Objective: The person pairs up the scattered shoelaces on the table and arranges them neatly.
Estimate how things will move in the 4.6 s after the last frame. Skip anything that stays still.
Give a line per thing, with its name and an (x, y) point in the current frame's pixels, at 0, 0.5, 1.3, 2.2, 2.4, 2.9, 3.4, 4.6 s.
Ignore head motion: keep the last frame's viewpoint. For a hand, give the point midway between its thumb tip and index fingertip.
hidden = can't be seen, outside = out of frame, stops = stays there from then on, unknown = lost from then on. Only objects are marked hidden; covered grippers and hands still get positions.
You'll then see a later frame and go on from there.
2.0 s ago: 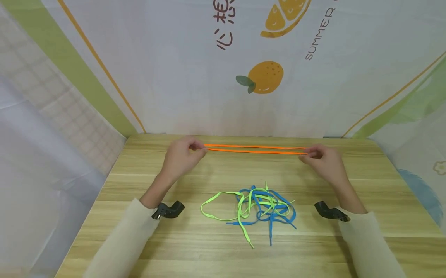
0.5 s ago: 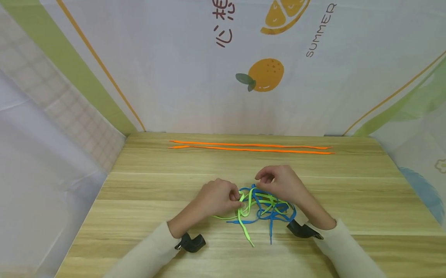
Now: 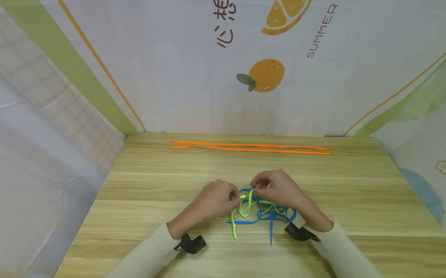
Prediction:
neon green shoelace: (242, 205) (244, 202) (248, 189) (250, 176) (248, 173) (243, 166) (241, 162) (239, 154)
left hand: (234, 203) (235, 196) (223, 179) (195, 164) (190, 161) (178, 155) (172, 150) (161, 146)
right hand: (250, 190) (242, 198) (251, 195) (262, 187) (265, 186) (272, 183) (281, 177) (301, 169)

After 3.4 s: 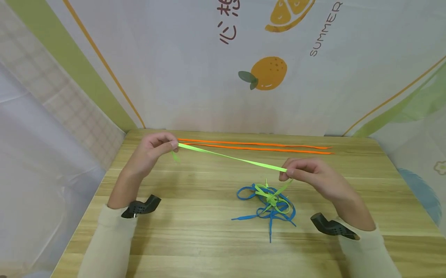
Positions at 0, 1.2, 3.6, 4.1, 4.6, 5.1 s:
neon green shoelace: (242, 160) (240, 152) (258, 145) (260, 144) (258, 148) (256, 152)
left hand: (173, 147) (162, 143) (157, 141) (157, 139) (161, 143) (162, 146)
right hand: (282, 176) (302, 168) unknown

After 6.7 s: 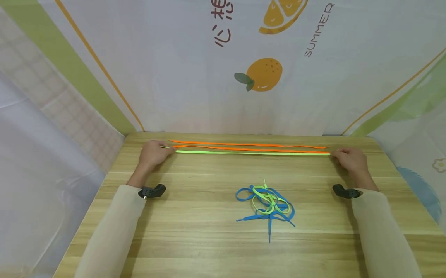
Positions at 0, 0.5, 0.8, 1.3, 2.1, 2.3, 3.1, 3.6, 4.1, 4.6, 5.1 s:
left hand: (169, 151) (171, 150) (171, 150) (169, 151) (162, 151) (164, 149) (199, 150) (226, 166) (244, 186) (248, 193) (251, 194)
right hand: (332, 153) (328, 154) (328, 156) (327, 157) (332, 156) (331, 157) (305, 153) (278, 165) (261, 179) (258, 188) (258, 188)

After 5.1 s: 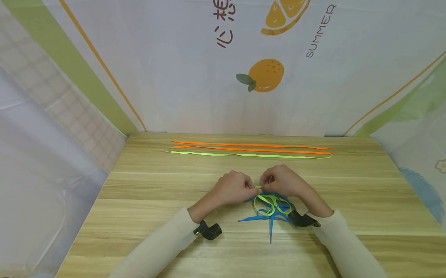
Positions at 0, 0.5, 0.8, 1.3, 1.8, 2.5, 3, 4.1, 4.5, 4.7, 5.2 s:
neon green shoelace: (270, 202) (270, 199) (268, 197) (267, 193) (262, 182) (265, 181) (268, 176) (264, 160) (263, 156) (262, 155) (260, 152)
left hand: (253, 194) (255, 192) (254, 191) (248, 192) (244, 194) (238, 201) (232, 199) (204, 171) (192, 165) (187, 162) (178, 155)
right hand: (260, 188) (262, 186) (264, 185) (271, 186) (285, 170) (302, 161) (315, 154) (334, 152) (338, 153) (338, 153) (342, 155)

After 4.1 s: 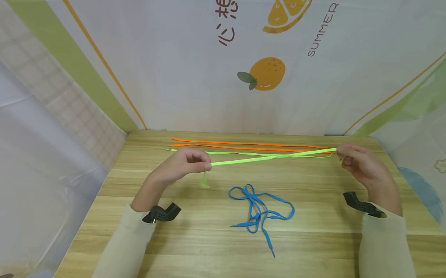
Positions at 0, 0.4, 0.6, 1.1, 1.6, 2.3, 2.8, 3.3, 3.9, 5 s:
neon green shoelace: (265, 158) (263, 155) (262, 154) (260, 151) (261, 151) (261, 149) (261, 147) (262, 148) (260, 151) (258, 158)
left hand: (205, 170) (193, 163) (188, 161) (179, 153) (173, 152) (164, 150) (164, 144) (168, 146) (167, 148) (170, 154)
right hand: (335, 151) (338, 152) (339, 152) (342, 154) (348, 154) (355, 152) (355, 151) (354, 152) (348, 155) (343, 158)

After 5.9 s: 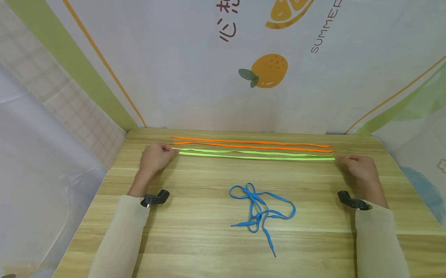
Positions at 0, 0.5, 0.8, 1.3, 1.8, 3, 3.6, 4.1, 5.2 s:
left hand: (171, 154) (172, 155) (173, 156) (172, 156) (172, 156) (174, 149) (185, 148) (198, 154) (237, 188)
right hand: (337, 158) (335, 159) (334, 159) (334, 159) (335, 159) (342, 153) (326, 146) (302, 153) (258, 186)

